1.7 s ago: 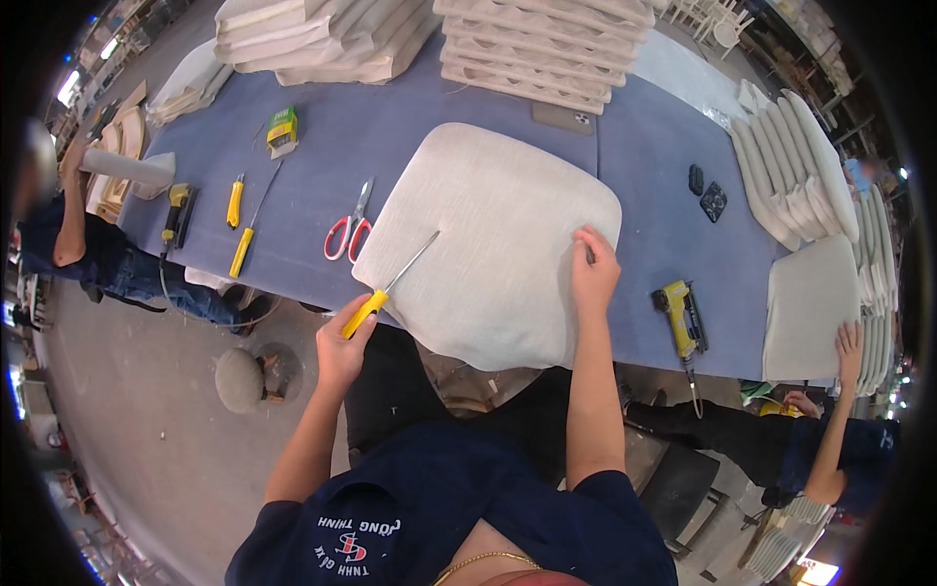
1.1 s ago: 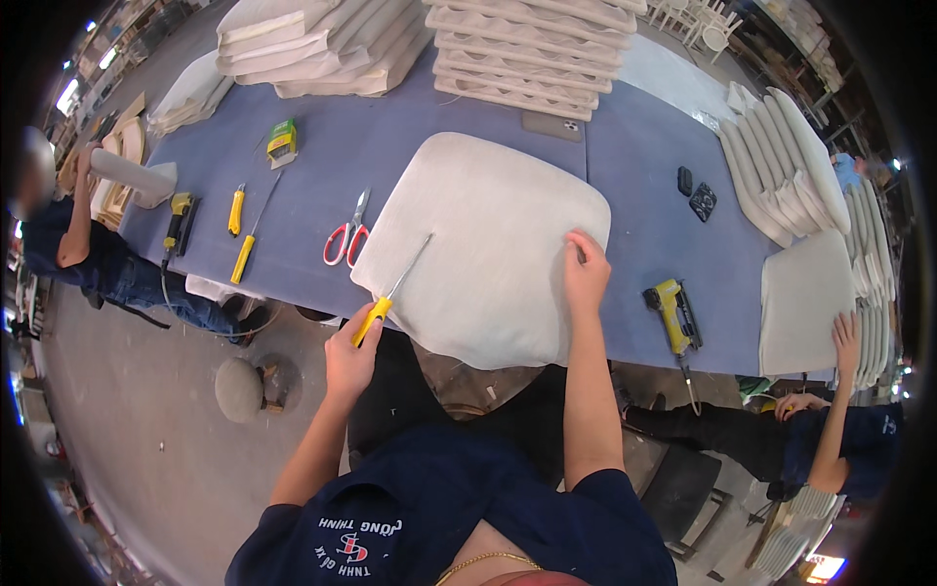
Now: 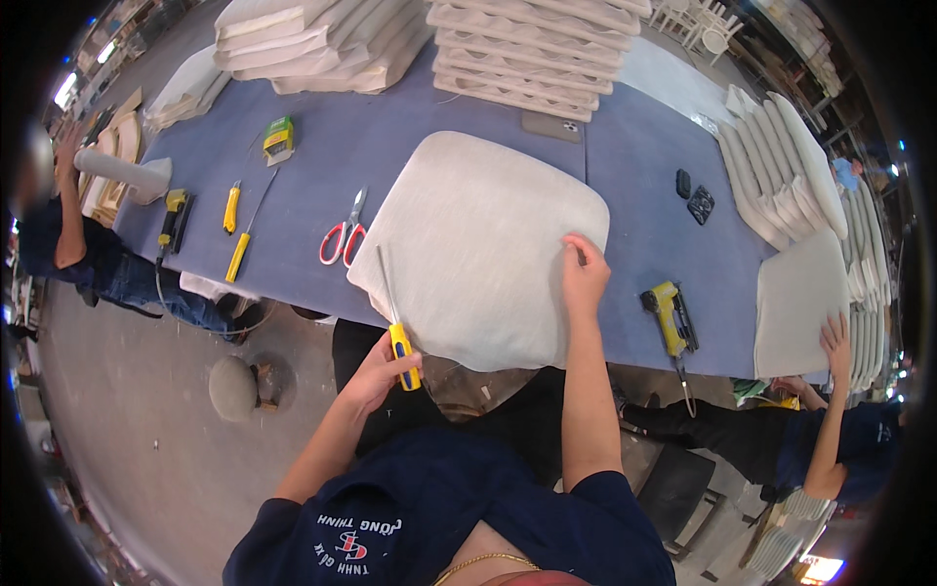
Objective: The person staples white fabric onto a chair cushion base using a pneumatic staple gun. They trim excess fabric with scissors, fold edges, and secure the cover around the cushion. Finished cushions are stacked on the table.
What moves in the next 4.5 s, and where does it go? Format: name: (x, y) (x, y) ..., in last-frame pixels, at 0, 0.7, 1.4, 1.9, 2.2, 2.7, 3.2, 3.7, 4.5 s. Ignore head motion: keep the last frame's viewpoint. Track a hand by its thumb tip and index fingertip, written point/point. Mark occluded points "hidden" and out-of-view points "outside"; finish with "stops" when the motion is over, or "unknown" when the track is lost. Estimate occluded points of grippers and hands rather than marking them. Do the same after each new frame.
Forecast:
white fabric-covered seat cushion: (483, 248) (483, 248) (483, 248) (483, 248) (483, 248) (485, 248) (488, 252) (508, 273) (508, 276)
yellow-handled screwdriver: (397, 328) (308, 413) (285, 247) (303, 242) stops
red-handled scissors: (347, 230) (347, 230) (347, 230) (347, 230) (347, 230) (340, 231) (328, 248) stops
left hand: (419, 353)/(411, 339) (318, 397)/(324, 402) (280, 285)/(266, 266) (312, 306)/(305, 311) (335, 297)/(330, 282) (354, 277)/(350, 250) (375, 249)/(365, 248) (457, 293)/(459, 258) (443, 286)/(454, 272)
right hand: (572, 248)/(569, 240) (578, 248)/(574, 240) (583, 246)/(578, 239) (582, 247)/(578, 241) (581, 249)/(577, 244) (558, 267)/(563, 249) (554, 337)/(574, 316) (569, 369)/(557, 371) (489, 363)/(478, 369)

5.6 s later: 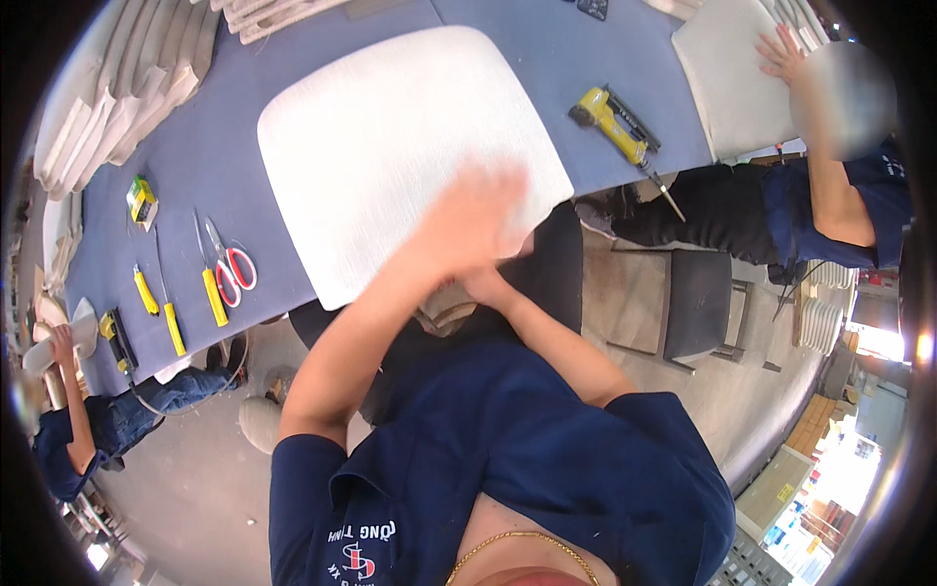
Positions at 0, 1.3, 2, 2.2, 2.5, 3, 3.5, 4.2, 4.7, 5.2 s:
left hand: (523, 233)/(525, 181) (445, 193)/(440, 155) (443, 192)/(439, 159) (439, 193)/(435, 160) (443, 191)/(441, 159) (430, 243)/(427, 204) (441, 271)/(440, 207) (335, 293)/(337, 244) (360, 342)/(337, 317) (347, 329)/(333, 312)
right hand: (438, 263)/(438, 272) (439, 257)/(429, 270) (441, 257)/(430, 271) (439, 258)/(429, 272) (444, 255)/(433, 269) (445, 260)/(434, 272) (453, 249)/(444, 261) (453, 248)/(451, 264) (452, 249)/(447, 258) (467, 277)/(464, 279)

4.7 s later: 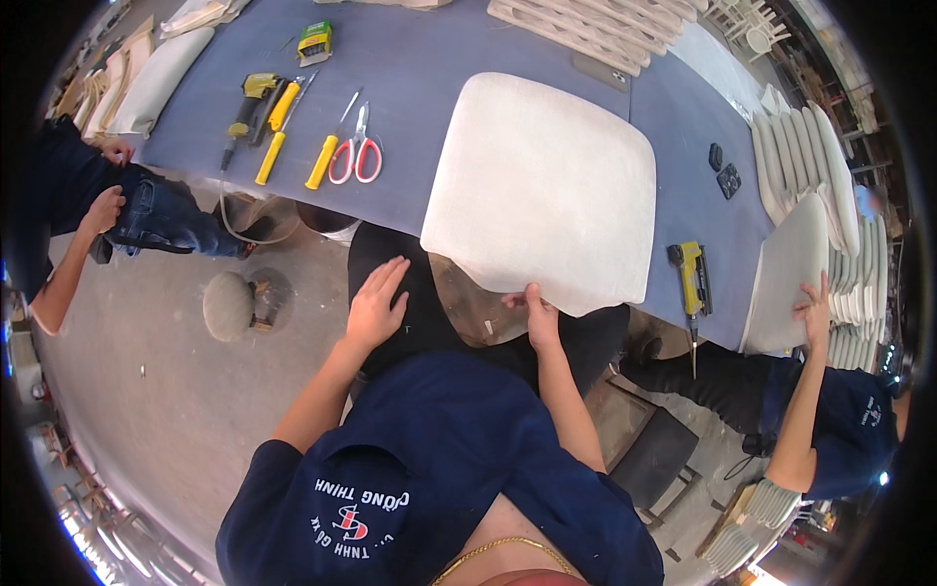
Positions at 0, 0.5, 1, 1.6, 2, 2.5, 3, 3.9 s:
white fabric-covered seat cushion: (542, 190) (545, 193) (545, 194) (541, 202) (572, 168) (595, 149) (585, 221) (577, 201)
left hand: (404, 295)/(407, 261) (407, 276)/(408, 255) (466, 187)/(458, 142) (476, 203)/(459, 156) (493, 118)/(485, 109) (477, 89)/(460, 154) (467, 181)/(462, 187) (491, 134)/(473, 143)
right hand: (527, 281)/(513, 286) (521, 310)/(514, 311) (631, 261)/(655, 247) (614, 251)/(643, 238) (695, 202)/(677, 205) (748, 149)/(725, 151) (714, 201)/(690, 189) (704, 195)/(698, 185)

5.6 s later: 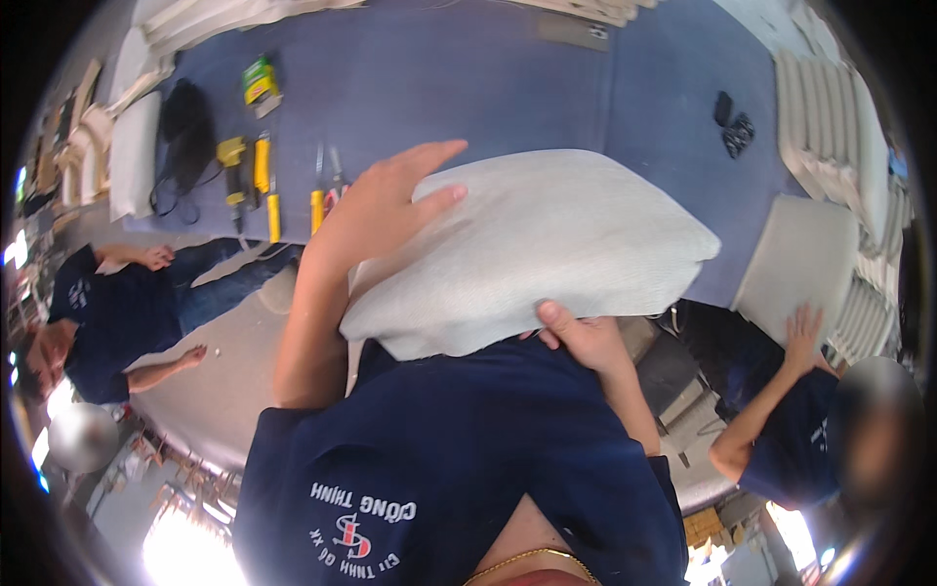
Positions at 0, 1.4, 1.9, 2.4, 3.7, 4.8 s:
white fabric-covered seat cushion: (530, 249) (559, 244) (520, 127) (518, 123) (511, 128) (515, 143)
yellow pneumatic staple gun: (675, 257) (675, 257) (675, 257) (675, 257) (654, 247) (602, 291)
left hand: (461, 195)/(463, 150) (551, 207)/(544, 180) (507, 96)/(496, 93) (503, 102)/(474, 80) (540, 104)/(518, 72) (490, 120)/(493, 89)
right hand: (536, 302)/(526, 298) (516, 294)/(512, 300) (487, 110)/(470, 131) (491, 168)/(472, 164) (648, 222)/(653, 220) (502, 218)/(521, 186)

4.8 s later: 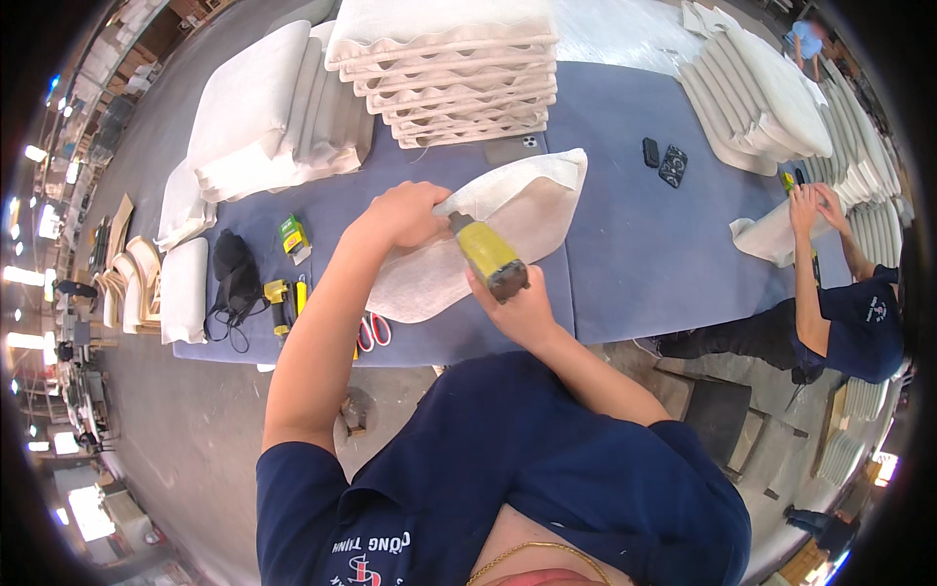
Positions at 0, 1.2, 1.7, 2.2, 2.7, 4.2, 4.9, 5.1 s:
white fabric-covered seat cushion: (471, 237) (478, 237) (485, 230) (489, 246) (545, 283) (548, 272) (551, 277) (551, 279)
yellow pneumatic staple gun: (488, 255) (478, 267) (516, 248) (622, 303) stops
left hand: (448, 226)/(449, 207) (436, 235)/(442, 212) (445, 221)/(438, 197) (446, 238)/(449, 206) (511, 311)/(551, 268) (513, 319)/(547, 229) (520, 328)/(551, 237) (522, 332)/(554, 240)
right hand: (467, 280)/(475, 257) (470, 292)/(470, 268) (491, 269)/(500, 254) (592, 318)/(615, 288) (630, 500)/(645, 497) outside outside/(570, 585) (576, 584)/(572, 581)

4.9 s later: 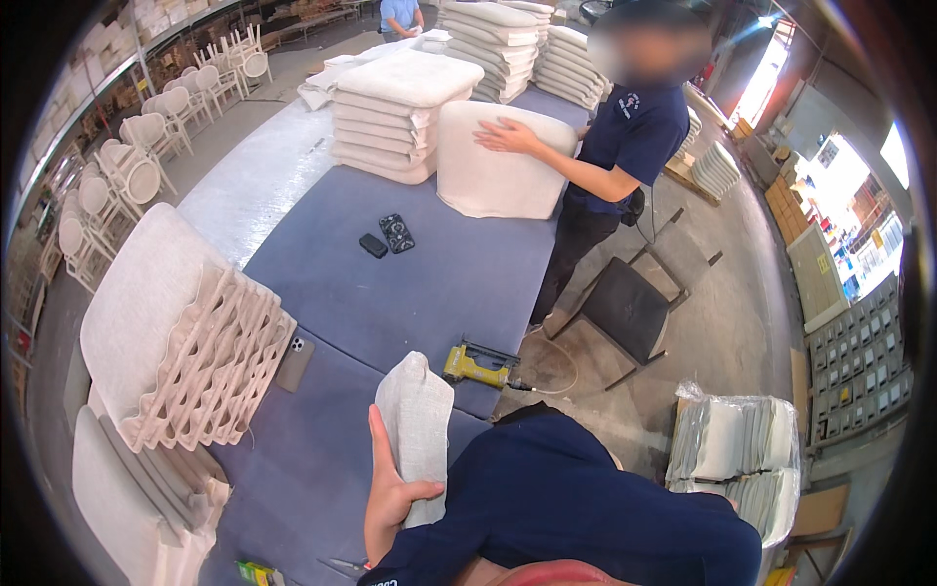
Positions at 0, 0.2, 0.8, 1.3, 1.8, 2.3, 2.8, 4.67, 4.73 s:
left hand: (441, 490)/(381, 411) (446, 488)/(385, 409) (454, 490)/(405, 412) (454, 491)/(408, 410) (456, 492)/(410, 414) (454, 493)/(408, 416) (443, 495)/(398, 421) (462, 487)/(412, 413) (469, 486)/(419, 413)
right hand: (714, 479)/(709, 481) (711, 477)/(707, 480) (706, 474)/(703, 476) (706, 471)/(703, 474) (705, 469)/(704, 471) (704, 469)/(703, 471) (701, 473)/(701, 475) (715, 444)/(706, 437) (717, 442)/(709, 435)

